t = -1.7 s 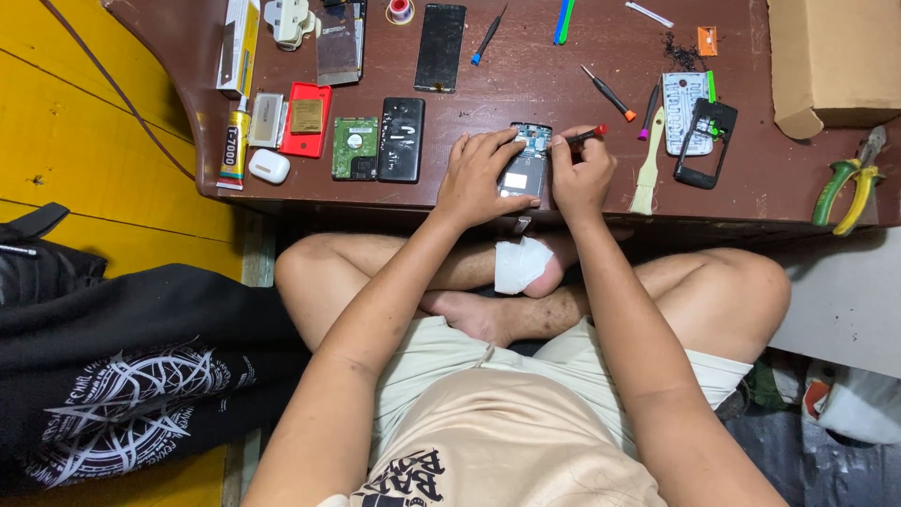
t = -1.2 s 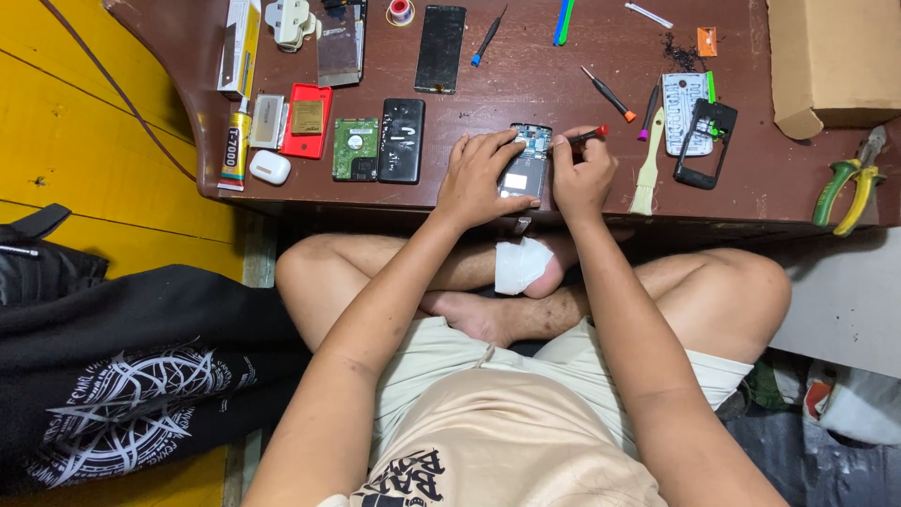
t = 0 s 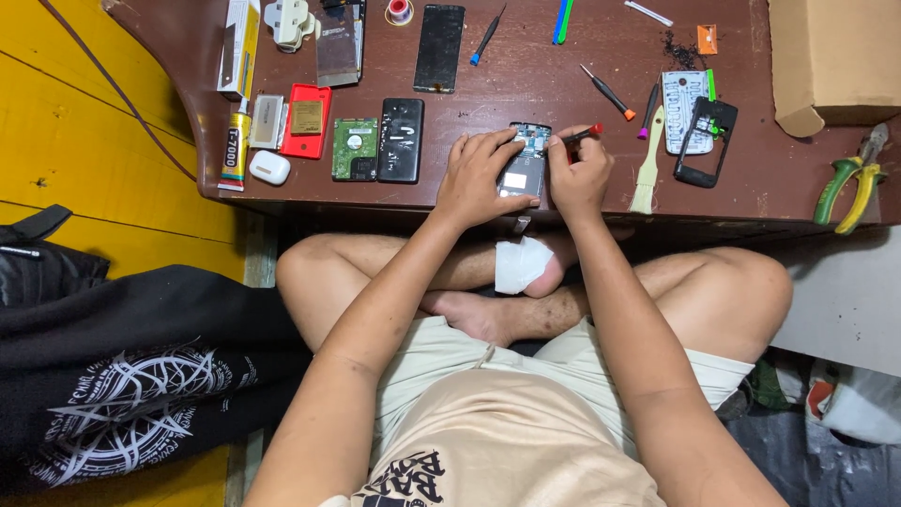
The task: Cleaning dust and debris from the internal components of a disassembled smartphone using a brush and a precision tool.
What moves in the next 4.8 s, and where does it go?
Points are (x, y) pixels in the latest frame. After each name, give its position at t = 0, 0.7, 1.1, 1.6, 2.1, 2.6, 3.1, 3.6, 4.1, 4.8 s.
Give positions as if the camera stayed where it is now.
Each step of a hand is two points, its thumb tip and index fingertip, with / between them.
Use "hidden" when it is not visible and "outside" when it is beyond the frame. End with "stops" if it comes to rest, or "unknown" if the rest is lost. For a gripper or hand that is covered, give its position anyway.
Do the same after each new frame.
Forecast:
black precision screwdriver with red cap: (580, 135) (624, 145) (603, 155) (578, 196) (559, 253) (548, 250) (553, 208) (546, 206) (508, 203) (508, 203)
right hand: (555, 137)/(558, 141) (562, 134)/(563, 136) (558, 136)/(561, 139) (552, 139)/(556, 142) (556, 140)/(556, 145) (552, 141)/(550, 147) (554, 140)/(554, 144) (569, 137)/(573, 122) (561, 137)/(579, 125) (655, 175)/(658, 170)

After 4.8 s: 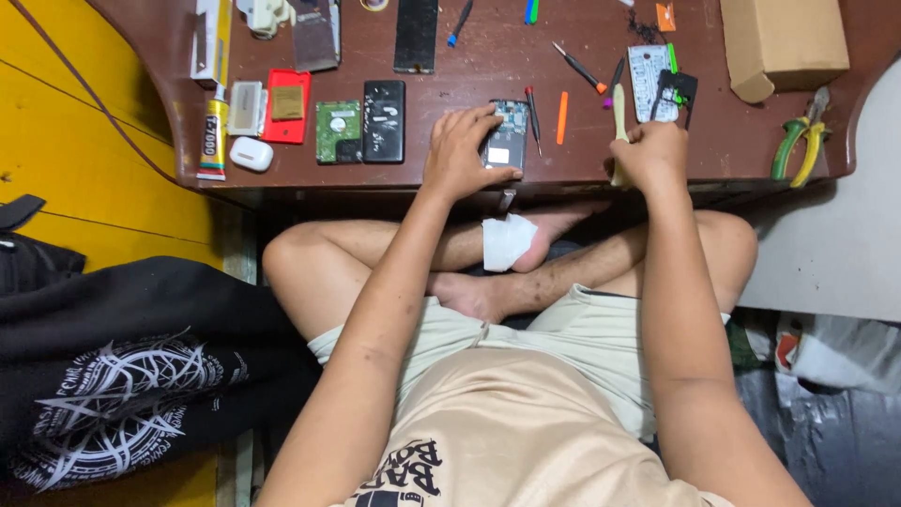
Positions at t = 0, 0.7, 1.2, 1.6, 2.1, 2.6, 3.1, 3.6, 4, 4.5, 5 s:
pale yellow cleaning brush: (619, 134) (543, 95) (530, 108) (529, 107) (529, 97) (534, 111) (533, 118) (527, 117) (533, 119) (520, 131) (527, 126)
right hand: (625, 148)/(628, 144) (528, 118)/(531, 99) (511, 117)/(520, 117) (510, 112)/(521, 110) (513, 107)/(524, 110) (515, 104)/(527, 103) (508, 106)/(515, 103) (513, 104)/(518, 105) (514, 106)/(518, 106) (503, 119)/(505, 117) (514, 112)/(512, 109)

